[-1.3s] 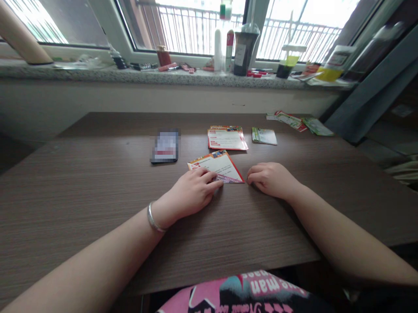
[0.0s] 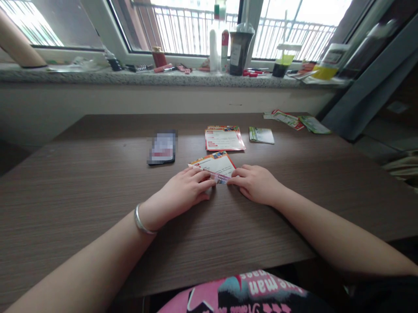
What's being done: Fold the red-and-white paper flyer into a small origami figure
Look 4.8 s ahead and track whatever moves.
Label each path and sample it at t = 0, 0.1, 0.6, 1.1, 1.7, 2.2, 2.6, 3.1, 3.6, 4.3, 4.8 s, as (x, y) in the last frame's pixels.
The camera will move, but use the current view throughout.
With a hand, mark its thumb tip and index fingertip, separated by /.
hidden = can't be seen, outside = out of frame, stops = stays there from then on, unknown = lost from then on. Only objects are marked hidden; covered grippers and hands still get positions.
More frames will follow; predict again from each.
red-and-white paper flyer: (216, 168) (218, 168) (219, 166) (220, 167) (219, 167) (218, 167) (218, 168) (216, 169) (219, 185) (217, 186) (224, 181)
left hand: (208, 195)/(217, 183) (211, 196)/(219, 182) (211, 194)/(219, 179) (202, 189)/(209, 180) (193, 180)/(192, 185) (206, 188)/(220, 181) (196, 184)/(208, 186) (197, 179)/(202, 174) (207, 187)/(210, 184) (208, 202)/(216, 179) (212, 197)/(219, 192)
right hand: (238, 185)/(228, 183) (239, 185)/(230, 183) (236, 189)/(224, 183) (237, 189)/(225, 183) (238, 189)/(226, 183) (237, 188)/(224, 183) (239, 187)/(227, 184) (238, 189)/(226, 187) (238, 183)/(228, 181) (234, 195)/(227, 193) (234, 192)/(233, 194)

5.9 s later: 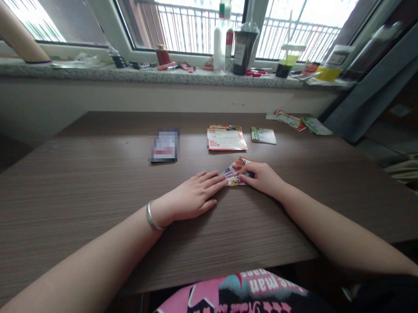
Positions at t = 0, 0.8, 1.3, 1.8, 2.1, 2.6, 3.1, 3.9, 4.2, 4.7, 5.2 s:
red-and-white paper flyer: (240, 173) (245, 174) (247, 170) stops
left hand: (216, 203)/(231, 183) (217, 201)/(230, 183) (219, 201)/(233, 182) (219, 200)/(232, 183) (218, 200)/(231, 184) (219, 197)/(229, 185) (219, 198)/(233, 185) (220, 198)/(231, 192) (220, 199)/(230, 193) (224, 200)/(233, 187) (223, 198)/(231, 186)
right hand: (239, 176)/(239, 179) (247, 174)/(251, 178) (237, 179)/(241, 180) (234, 177)/(240, 180) (234, 177)/(241, 180) (236, 177)/(241, 179) (238, 178)/(242, 179) (235, 184)/(236, 186) (232, 184)/(236, 184) (232, 181)/(235, 181) (230, 180)/(235, 182)

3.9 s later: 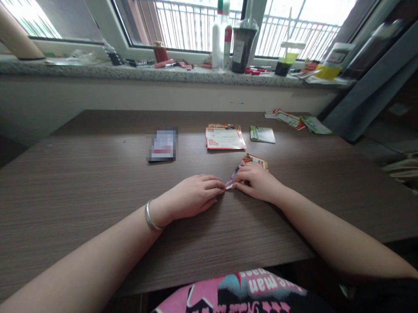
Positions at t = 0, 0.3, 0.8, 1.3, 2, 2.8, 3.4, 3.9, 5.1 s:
red-and-white paper flyer: (248, 170) (246, 170) (245, 169) (246, 169) (246, 169) (246, 169) (244, 168) (236, 161) (235, 163)
left hand: (217, 199)/(228, 193) (217, 200)/(227, 194) (222, 201)/(230, 187) (221, 199)/(229, 186) (219, 197)/(227, 186) (210, 197)/(224, 190) (212, 192)/(227, 187) (216, 194)/(223, 185) (214, 192)/(222, 187)
right hand: (233, 185)/(234, 186) (230, 185)/(234, 184) (230, 181)/(233, 181) (228, 180)/(232, 182) (229, 181)/(233, 182) (228, 181)/(233, 183) (227, 180)/(229, 180) (228, 184)/(220, 183) (235, 184)/(224, 182)

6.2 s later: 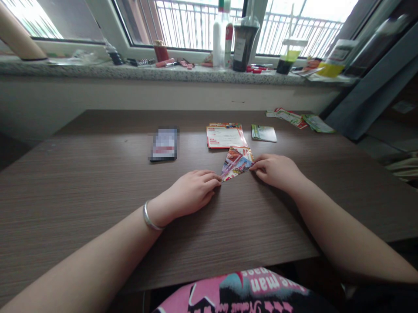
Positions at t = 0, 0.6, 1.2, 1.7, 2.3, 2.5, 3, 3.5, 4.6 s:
left hand: (215, 191)/(221, 188) (214, 191)/(221, 188) (214, 190)/(220, 188) (216, 188)/(223, 182) (209, 188)/(215, 188) (203, 189)/(212, 190) (210, 187)/(221, 185) (214, 187)/(222, 184) (211, 187)/(215, 189)
right hand: (256, 170)/(251, 171) (260, 167)/(256, 170) (263, 164)/(261, 167) (238, 182)/(225, 179) (240, 182)/(226, 178) (240, 182)/(226, 178) (240, 182)/(228, 179) (234, 185)/(224, 181) (258, 169)/(256, 174)

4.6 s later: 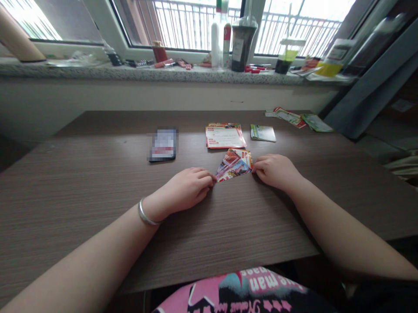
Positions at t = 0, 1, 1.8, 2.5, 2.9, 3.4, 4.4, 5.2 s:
red-and-white paper flyer: (234, 163) (226, 165) (224, 189) (226, 190) (230, 190) (230, 190) (223, 186) (224, 183)
left hand: (209, 188)/(213, 189) (216, 192)/(217, 195) (220, 190)/(222, 175) (220, 196)/(225, 177) (220, 189)/(226, 179) (226, 197)/(226, 187) (202, 190)/(211, 180) (196, 186)/(207, 177)
right hand: (256, 169)/(254, 174) (248, 171)/(239, 162) (235, 191)/(227, 186) (238, 183)/(228, 166) (242, 189)/(235, 177) (241, 204)/(234, 182) (246, 196)/(234, 183) (247, 186)/(240, 187)

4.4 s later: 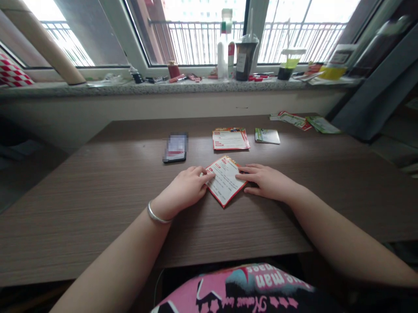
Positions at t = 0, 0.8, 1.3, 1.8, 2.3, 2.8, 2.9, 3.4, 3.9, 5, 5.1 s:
red-and-white paper flyer: (225, 181) (226, 179) (226, 173) (225, 168) (228, 169) (229, 167) (228, 167) (228, 169) (227, 169) (224, 166) (224, 167)
left hand: (207, 184)/(215, 176) (203, 181)/(212, 174) (210, 182)/(210, 179) (215, 175)/(205, 178) (216, 174)/(212, 166) (228, 176)/(215, 160) (228, 176)/(215, 161) (221, 175)/(211, 166) (209, 175)/(206, 169) (215, 178)/(220, 180) (216, 182)/(221, 182)
right hand: (244, 190)/(235, 179) (245, 181)/(240, 182) (247, 178)/(244, 181) (241, 171)/(243, 173) (233, 176)/(241, 166) (229, 175)/(241, 167) (229, 175)/(241, 166) (236, 175)/(242, 167) (246, 175)/(249, 168) (242, 179)/(240, 180) (241, 180)/(240, 181)

